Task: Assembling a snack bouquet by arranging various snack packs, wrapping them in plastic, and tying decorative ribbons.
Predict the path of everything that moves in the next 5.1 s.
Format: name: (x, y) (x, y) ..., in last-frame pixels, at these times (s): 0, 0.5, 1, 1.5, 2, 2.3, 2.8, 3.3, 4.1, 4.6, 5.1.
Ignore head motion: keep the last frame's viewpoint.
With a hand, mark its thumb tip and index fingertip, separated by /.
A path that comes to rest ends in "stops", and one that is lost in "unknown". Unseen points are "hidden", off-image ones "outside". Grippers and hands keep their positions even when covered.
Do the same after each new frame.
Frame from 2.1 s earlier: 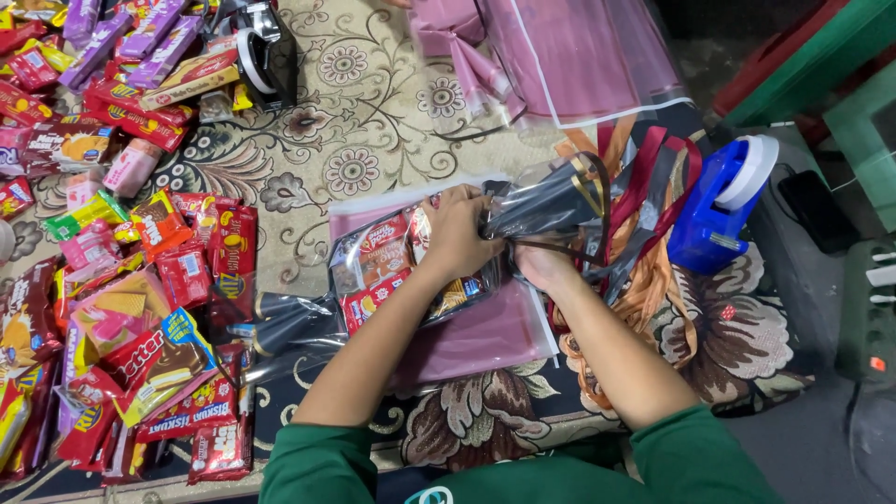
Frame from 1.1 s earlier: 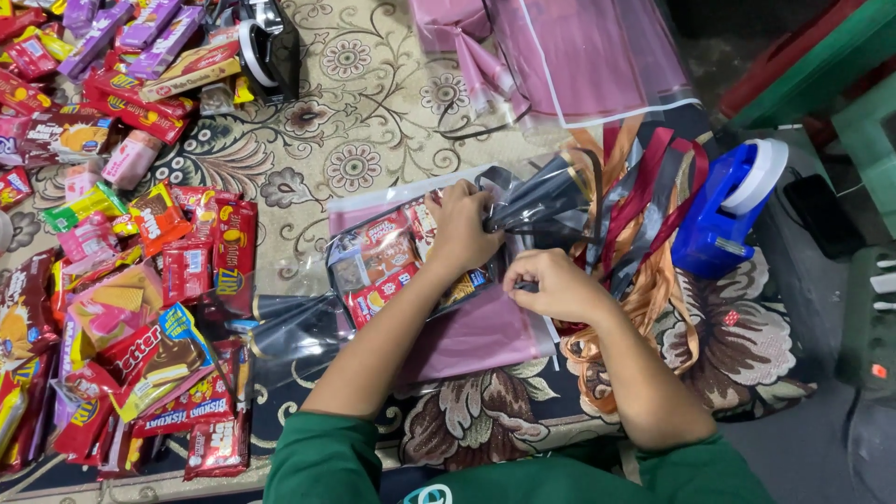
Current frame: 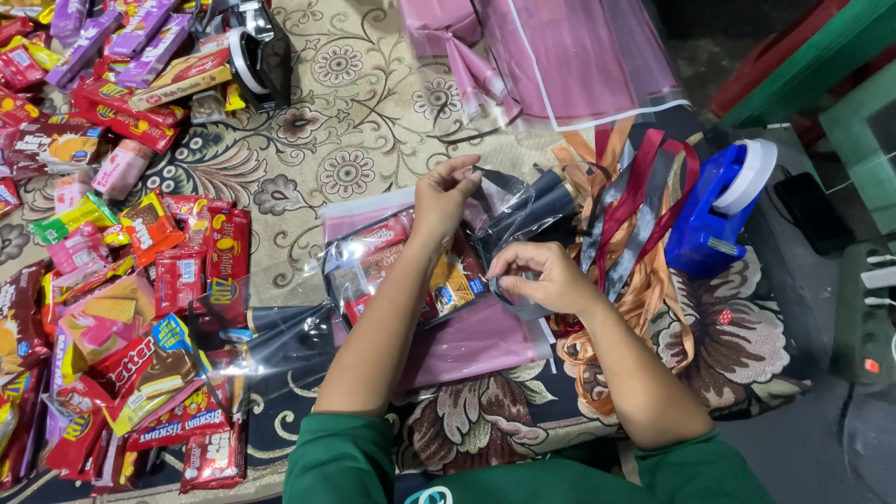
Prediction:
grey satin ribbon: (483, 241) (486, 230) (492, 175) (473, 173) (462, 181) (464, 197) (471, 194) (477, 197) (489, 232) stops
left hand: (481, 177)/(476, 157) (457, 158)/(472, 142) (487, 199)/(496, 164) (482, 180)/(481, 180) (477, 184)/(472, 177) (466, 196)/(467, 193) (475, 185)/(478, 184) (465, 172)/(462, 167) (419, 177)/(406, 133) (477, 210)/(471, 212) (482, 213)/(463, 219)
right hand: (497, 282)/(491, 275) (471, 246)/(464, 244) (484, 172)/(490, 175) (491, 191)/(489, 152) (474, 245)/(469, 225) (493, 193)/(485, 180) (483, 189)/(472, 187) (492, 206)/(506, 208) (496, 256)/(500, 244) (500, 253)/(506, 245) (509, 262)/(509, 248)

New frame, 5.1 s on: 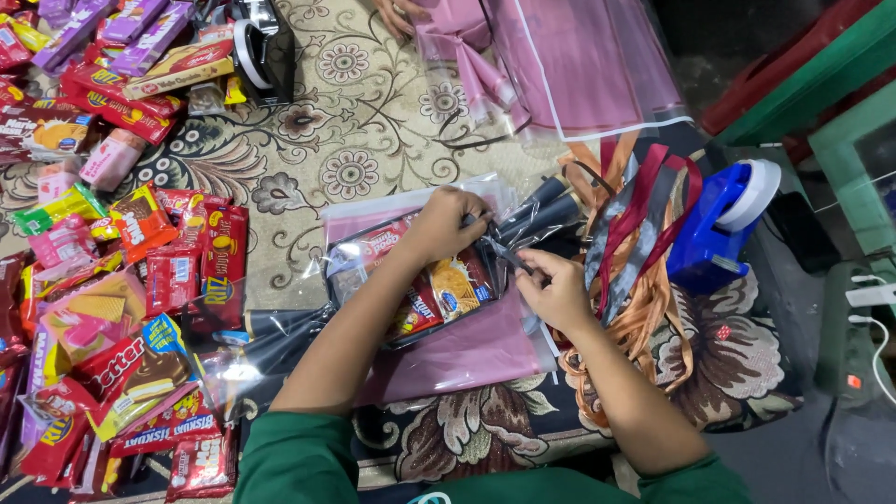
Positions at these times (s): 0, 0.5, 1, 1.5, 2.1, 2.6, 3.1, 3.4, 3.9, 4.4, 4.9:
left hand: (490, 222)/(471, 227) (488, 222)/(472, 229) (488, 219)/(467, 230) (486, 216)/(460, 221) (484, 195)/(462, 197) (461, 188)/(449, 159) (483, 227)/(487, 220) (489, 224)/(488, 218) (506, 240)/(504, 224) (509, 233)/(502, 231) (508, 233)/(501, 237)
right hand: (515, 272)/(515, 258) (509, 263)/(516, 248) (506, 282)/(505, 278) (511, 274)/(507, 264) (529, 298)/(514, 284) (528, 310)/(519, 303) (519, 273)/(519, 260) (504, 278)/(508, 281) (576, 205)/(590, 195) (562, 185)/(569, 166) (583, 177)/(584, 163)

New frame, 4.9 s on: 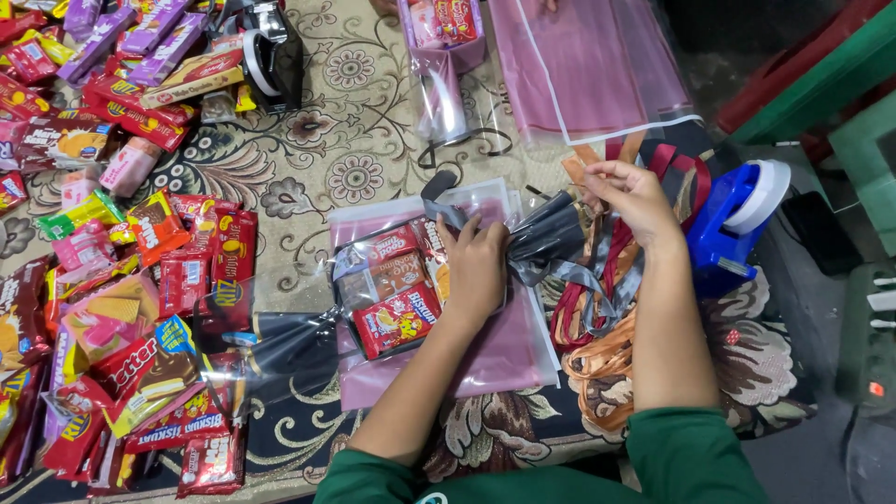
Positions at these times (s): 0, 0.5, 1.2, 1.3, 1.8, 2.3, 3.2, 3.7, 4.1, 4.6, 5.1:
left hand: (510, 237)/(503, 241) (508, 239)/(501, 244) (507, 237)/(498, 243) (506, 235)/(497, 241) (506, 235)/(499, 238) (471, 234)/(484, 229) (473, 214)/(472, 213) (466, 225)/(457, 219) (465, 214)/(469, 206) (454, 218)/(464, 207) (471, 213)/(485, 219)
right hand: (585, 180)/(587, 167) (588, 173)/(582, 165) (585, 173)/(576, 164) (611, 182)/(605, 167) (606, 239)/(621, 196) (510, 269)/(511, 258) (512, 281)/(508, 261) stops

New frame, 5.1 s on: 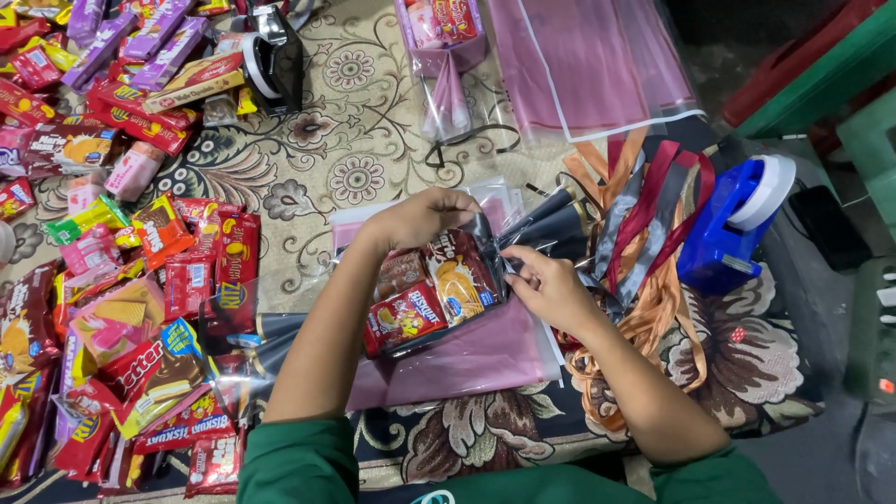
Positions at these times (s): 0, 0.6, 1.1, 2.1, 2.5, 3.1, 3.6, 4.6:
left hand: (469, 214)/(483, 220) (473, 225)/(495, 228) (505, 233)/(515, 231) (502, 237)/(520, 225) (500, 239)/(520, 221) (499, 240)/(520, 223) (497, 250)/(500, 247) (489, 254)/(490, 238)
right hand: (510, 282)/(501, 258) (510, 282)/(500, 257) (510, 282)/(501, 258) (505, 277)/(506, 265) (493, 262)/(497, 254) (512, 244)/(514, 243) stops

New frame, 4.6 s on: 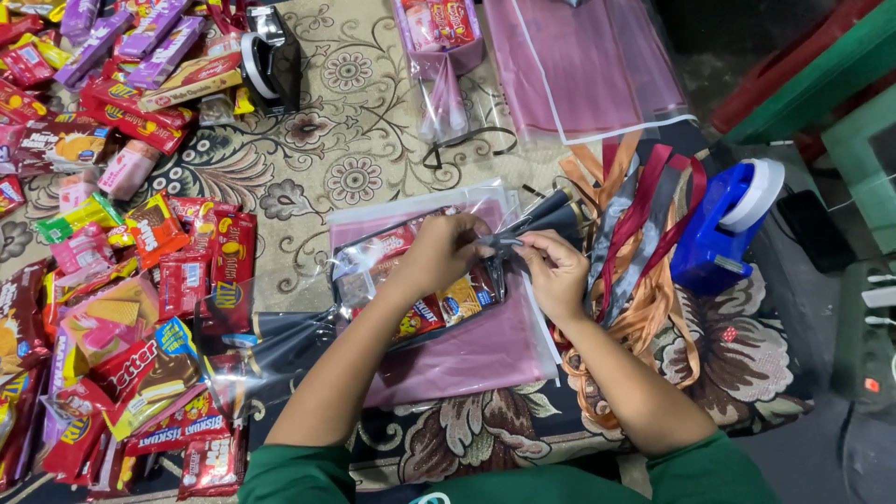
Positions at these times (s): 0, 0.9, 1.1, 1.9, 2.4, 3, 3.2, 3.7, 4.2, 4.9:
left hand: (489, 253)/(489, 238) (499, 248)/(497, 234) (503, 257)/(505, 244) (488, 252)/(506, 215) (484, 240)/(507, 210) (495, 243)/(485, 240) (508, 255)/(500, 248) (505, 253)/(497, 251) (501, 247)/(493, 245) (504, 240)/(494, 240)
right hand: (515, 240)/(517, 242) (509, 253)/(510, 252) (506, 254)/(507, 254) (509, 249)/(504, 242) (508, 258)/(501, 246) (517, 254)/(508, 244) (519, 255)/(509, 245) (517, 262)/(513, 246) (543, 258)/(536, 247) (519, 257)/(525, 248)

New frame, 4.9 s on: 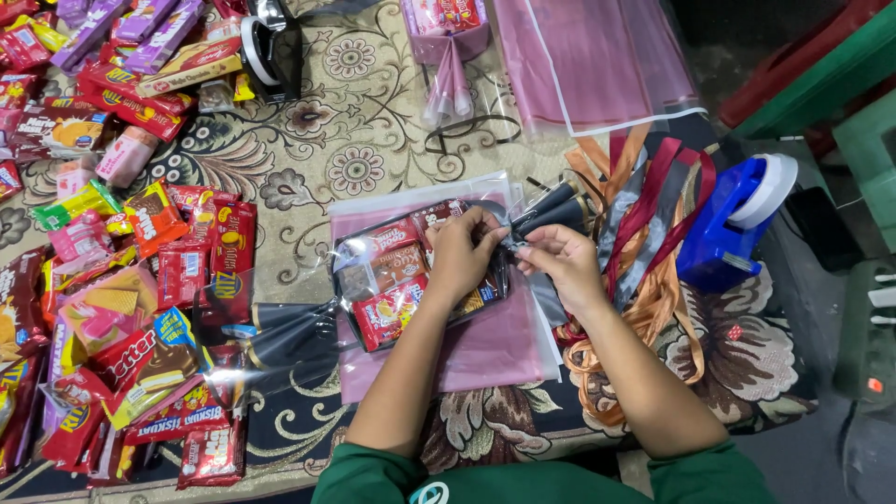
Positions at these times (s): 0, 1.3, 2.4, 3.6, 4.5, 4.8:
left hand: (507, 233)/(497, 232) (506, 228)/(496, 230) (505, 224)/(504, 221) (496, 207)/(502, 205) (518, 206)/(510, 206) (500, 201)/(490, 185)
right hand: (522, 250)/(527, 240) (516, 256)/(514, 254) (522, 250)/(512, 247) (514, 282)/(504, 246) (511, 276)/(527, 261) (518, 278)/(532, 263)

